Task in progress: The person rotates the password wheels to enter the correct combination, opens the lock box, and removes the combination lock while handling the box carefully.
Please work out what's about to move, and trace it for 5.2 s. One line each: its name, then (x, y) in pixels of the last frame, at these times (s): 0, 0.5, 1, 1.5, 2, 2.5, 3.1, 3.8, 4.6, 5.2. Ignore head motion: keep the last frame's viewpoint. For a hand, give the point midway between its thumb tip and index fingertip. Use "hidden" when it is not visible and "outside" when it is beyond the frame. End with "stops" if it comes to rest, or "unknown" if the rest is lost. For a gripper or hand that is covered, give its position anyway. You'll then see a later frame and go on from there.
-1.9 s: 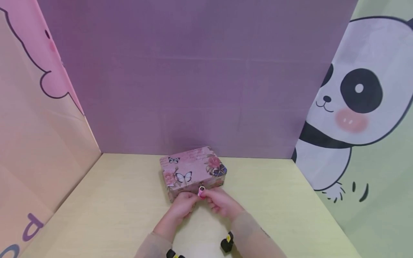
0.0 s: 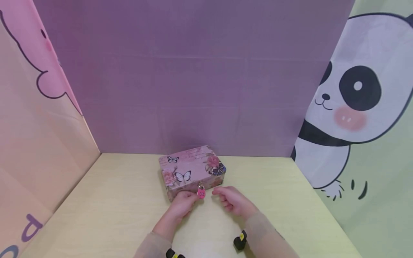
right hand: (214, 192) (210, 192) (204, 196) (201, 195) (201, 195) (202, 195) (202, 195) (203, 193) (211, 190) (203, 196)

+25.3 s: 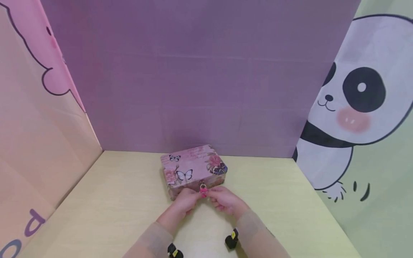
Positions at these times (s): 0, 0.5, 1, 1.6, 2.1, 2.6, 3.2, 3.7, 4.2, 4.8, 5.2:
right hand: (205, 195) (212, 190) (219, 182) (214, 186) (207, 193) (205, 194) stops

